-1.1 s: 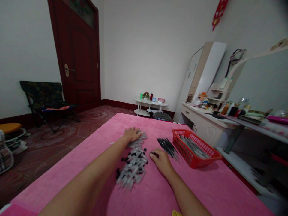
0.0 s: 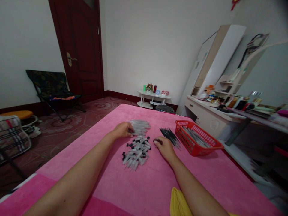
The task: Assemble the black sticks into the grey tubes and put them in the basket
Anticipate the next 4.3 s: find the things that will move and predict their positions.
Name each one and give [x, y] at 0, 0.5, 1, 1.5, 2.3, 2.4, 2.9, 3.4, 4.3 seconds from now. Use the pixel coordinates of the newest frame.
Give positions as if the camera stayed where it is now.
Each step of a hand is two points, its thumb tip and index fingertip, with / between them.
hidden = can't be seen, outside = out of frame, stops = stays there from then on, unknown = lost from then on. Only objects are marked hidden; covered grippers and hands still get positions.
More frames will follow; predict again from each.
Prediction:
grey pen tube: [132, 133] [139, 129] [138, 129] [138, 128] [140, 130] stops
black ink stick: hidden [167, 138] [163, 130] [159, 129] [159, 130] [158, 130] [155, 132] hidden hidden
left hand: [132, 137]/[133, 133] [140, 130]/[142, 130] [139, 130]/[142, 129] [138, 129]/[141, 128] [139, 130]/[142, 130] stops
right hand: [156, 141]/[154, 143] [169, 141]/[171, 141] [172, 132]/[174, 133] [171, 130]/[171, 132] [173, 130]/[173, 132] [172, 130]/[172, 132] [167, 131]/[167, 133] [150, 147]/[150, 145] [151, 150]/[152, 148]

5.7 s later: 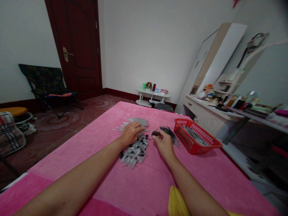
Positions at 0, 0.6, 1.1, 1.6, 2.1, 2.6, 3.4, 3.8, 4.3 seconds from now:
grey pen tube: [142, 131] [144, 134] [145, 135] [145, 135] [145, 135] [145, 135] [144, 134] [142, 130] [139, 123]
small black pen tip: [152, 135] [152, 136] [153, 136] [153, 136] [153, 136] [152, 136] [152, 136] [149, 131] [138, 114]
left hand: [140, 131]/[145, 129] [143, 133]/[147, 132] [145, 135]/[147, 134] [144, 134]/[147, 134] [144, 134]/[147, 134] [144, 135]/[147, 134] [144, 134]/[147, 134] [141, 130]/[146, 129] [140, 122]/[140, 120]
right hand: [153, 136]/[152, 134] [153, 137]/[152, 135] [154, 136]/[153, 138] [154, 134]/[154, 140] [153, 135]/[153, 141] [153, 135]/[153, 140] [152, 136]/[152, 141] [147, 142]/[151, 147] [149, 152]/[150, 154]

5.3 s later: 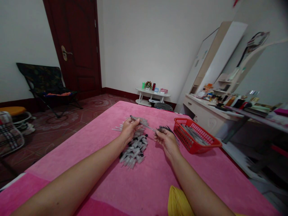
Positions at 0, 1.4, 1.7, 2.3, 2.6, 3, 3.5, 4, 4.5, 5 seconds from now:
grey pen tube: [140, 123] [145, 126] [151, 126] hidden hidden hidden hidden hidden hidden hidden
small black pen tip: [131, 117] [134, 120] [142, 119] hidden hidden hidden hidden hidden hidden hidden
grey pen tube: hidden hidden hidden hidden [134, 131] [136, 129] [137, 129] [141, 129] [136, 114] [138, 117]
black ink stick: hidden hidden hidden [160, 132] [161, 132] [155, 130] [154, 132] [153, 131] hidden hidden
left hand: [141, 120]/[138, 120] [147, 123]/[142, 122] [153, 124]/[149, 124] [131, 133]/[134, 130] [131, 134]/[135, 132] [132, 130]/[134, 128] [132, 129]/[134, 127] [137, 131]/[140, 128] [139, 119]/[137, 117] [140, 121]/[139, 119]
right hand: [156, 131]/[158, 131] [157, 132]/[158, 133] [157, 129]/[157, 133] [179, 127]/[178, 125] [166, 141]/[167, 140] [166, 135]/[163, 134] [165, 136]/[162, 135] [163, 132]/[160, 131] [151, 138]/[147, 133] [149, 139]/[146, 137]

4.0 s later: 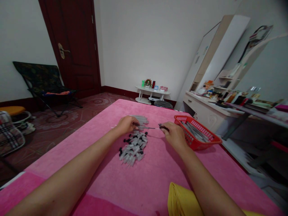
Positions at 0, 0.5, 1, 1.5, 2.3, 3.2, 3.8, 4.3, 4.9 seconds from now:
grey pen tube: [141, 127] [136, 112] [137, 115] [145, 128] [144, 129] [145, 129] [146, 132] stops
small black pen tip: hidden hidden [146, 135] [154, 129] [156, 128] [153, 130] stops
left hand: [137, 128]/[140, 126] [138, 117]/[137, 115] [139, 119]/[138, 117] [140, 130]/[143, 127] [140, 130]/[143, 128] [141, 130]/[143, 129] [143, 132]/[144, 130] stops
right hand: [163, 129]/[160, 128] [151, 135]/[147, 131] [148, 136]/[146, 135] [155, 132]/[153, 129] [156, 129]/[156, 127] [154, 131]/[154, 130] [156, 133]/[155, 133] [157, 132]/[157, 137] [156, 133]/[154, 134]

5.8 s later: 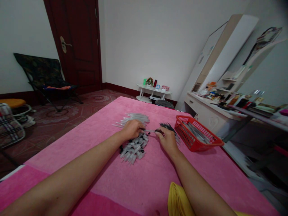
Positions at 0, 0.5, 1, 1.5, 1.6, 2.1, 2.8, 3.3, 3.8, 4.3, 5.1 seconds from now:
grey pen tube: [148, 130] [148, 131] [148, 129] [148, 130] [148, 130] [148, 130] [148, 131] [142, 116] [136, 114] [140, 118] [145, 123]
small black pen tip: [155, 131] [155, 130] [156, 130] hidden hidden hidden hidden [144, 108] [131, 107] [133, 110] [134, 114]
translucent pen cap: hidden hidden hidden hidden hidden hidden hidden [147, 139] [150, 135] [151, 130] [155, 131]
left hand: [142, 131]/[145, 130] [142, 131]/[145, 130] [142, 130]/[145, 129] [143, 130]/[145, 130] [143, 130]/[145, 130] [143, 130]/[146, 130] [143, 130]/[145, 130] [142, 121]/[143, 118] [143, 117]/[139, 116] [145, 120]/[142, 119] [151, 123]/[144, 121]
right hand: [157, 132]/[155, 134] [158, 130]/[157, 135] [156, 131]/[156, 133] [157, 129]/[157, 135] [156, 130]/[157, 134] [156, 130]/[157, 137] [155, 130]/[156, 139] [148, 139]/[149, 139] [149, 135]/[153, 135] [151, 132]/[155, 133] [156, 132]/[156, 131]

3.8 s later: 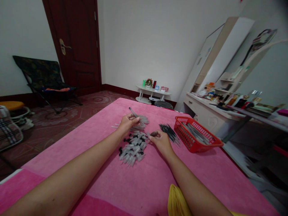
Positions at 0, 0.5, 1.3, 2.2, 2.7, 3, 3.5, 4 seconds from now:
grey pen tube: [135, 115] [139, 120] [144, 124] [185, 118] hidden hidden hidden hidden
small black pen tip: [130, 109] [132, 111] [133, 116] [177, 108] hidden hidden hidden hidden
translucent pen cap: [149, 136] [150, 132] [154, 132] hidden hidden hidden hidden hidden
black ink stick: hidden hidden hidden hidden hidden [166, 135] [160, 127] [155, 131]
left hand: [142, 119]/[138, 118] [144, 122]/[141, 120] [150, 125]/[143, 123] [138, 124]/[139, 124] [131, 131]/[132, 129] [128, 134]/[133, 130] [131, 129]/[133, 128] [134, 130]/[137, 130]
right hand: [149, 136]/[152, 136] [150, 133]/[154, 134] [155, 134]/[155, 132] [187, 121]/[187, 123] [175, 130]/[174, 130] [172, 141]/[173, 140] [171, 133]/[169, 132] [167, 135]/[164, 133]

